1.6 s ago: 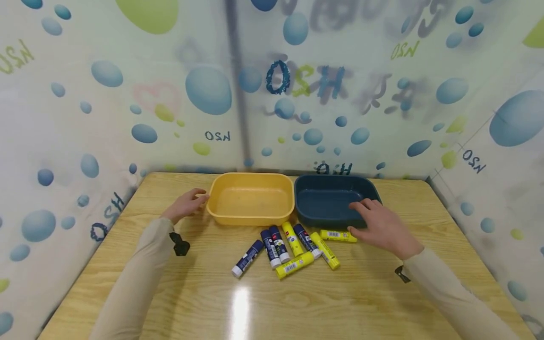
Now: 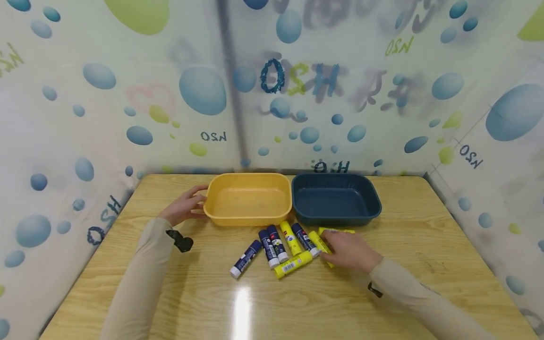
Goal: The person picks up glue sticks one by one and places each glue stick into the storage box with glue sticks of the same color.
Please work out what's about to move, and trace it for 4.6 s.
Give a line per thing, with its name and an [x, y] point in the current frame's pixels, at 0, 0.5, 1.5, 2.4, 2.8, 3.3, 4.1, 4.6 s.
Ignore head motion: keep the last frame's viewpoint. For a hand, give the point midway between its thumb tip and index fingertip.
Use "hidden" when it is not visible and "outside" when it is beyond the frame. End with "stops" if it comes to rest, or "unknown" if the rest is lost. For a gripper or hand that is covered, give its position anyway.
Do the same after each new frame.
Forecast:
yellow glue stick: [322, 248] [323, 248] [326, 250] [328, 246] [330, 234] [333, 213] [324, 199] [319, 193]
right hand: [318, 250] [316, 250] [319, 251] [321, 246] [323, 233] [326, 213] [317, 199] [313, 192]

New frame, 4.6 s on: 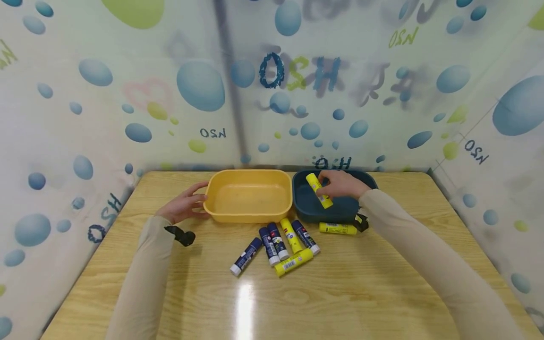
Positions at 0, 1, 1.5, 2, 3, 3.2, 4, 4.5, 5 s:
yellow glue stick: [320, 191] [314, 186] [308, 191] [305, 195] [301, 197] stops
right hand: [313, 190] [307, 185] [302, 191] [299, 197] [303, 191] [302, 191] [301, 195] [301, 199] [306, 205]

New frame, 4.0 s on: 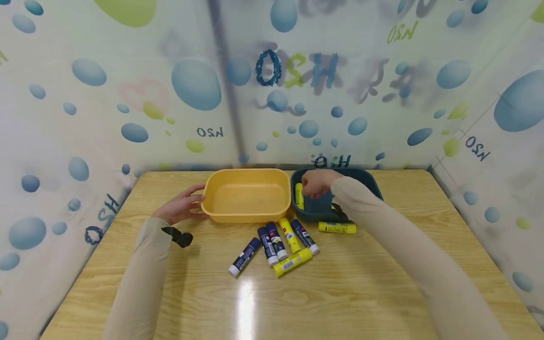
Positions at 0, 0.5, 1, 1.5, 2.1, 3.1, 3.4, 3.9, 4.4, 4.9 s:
yellow glue stick: [337, 228] [337, 228] [337, 228] [337, 228] [337, 228] [337, 228] [337, 228] [332, 228] [332, 237] [333, 239]
right hand: [299, 195] [299, 199] [304, 205] [315, 216] [320, 228] [328, 238] [328, 238] [329, 238] [329, 240] [331, 245]

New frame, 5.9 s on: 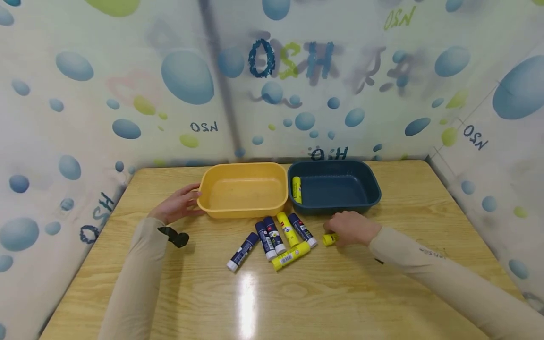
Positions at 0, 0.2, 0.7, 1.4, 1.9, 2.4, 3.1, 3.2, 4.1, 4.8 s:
yellow glue stick: [332, 239] [334, 241] [337, 240] [339, 226] [334, 205] [326, 195] [315, 195] [312, 195] [308, 196] [308, 192]
right hand: [328, 242] [330, 244] [334, 245] [338, 227] [331, 206] [325, 198] [311, 195] [308, 194] [301, 196] [298, 187]

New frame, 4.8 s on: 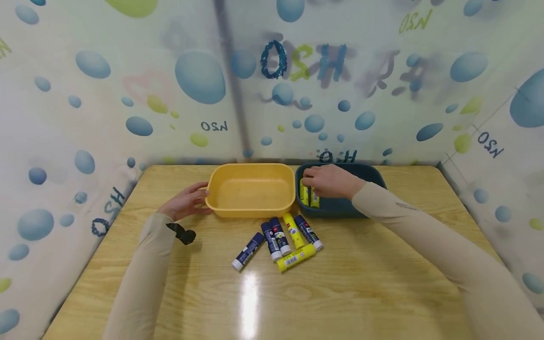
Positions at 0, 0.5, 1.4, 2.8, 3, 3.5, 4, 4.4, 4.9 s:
right hand: [305, 189] [307, 199] [305, 224] [306, 233] [304, 233] [303, 235] [304, 237] [302, 237] [296, 233]

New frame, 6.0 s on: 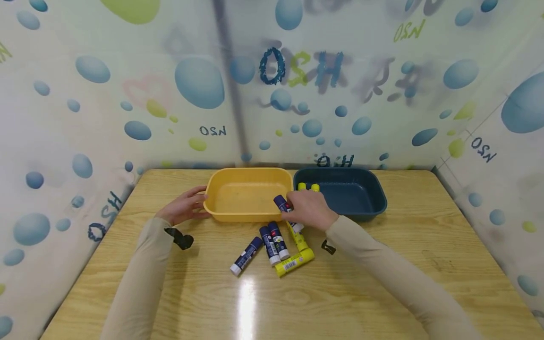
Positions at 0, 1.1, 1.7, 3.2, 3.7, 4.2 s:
navy blue glue stick: [287, 212] [281, 193] [273, 190] [274, 200] [276, 201] [283, 196]
right hand: [283, 213] [274, 192] [267, 188] [270, 192] [270, 191] [271, 180]

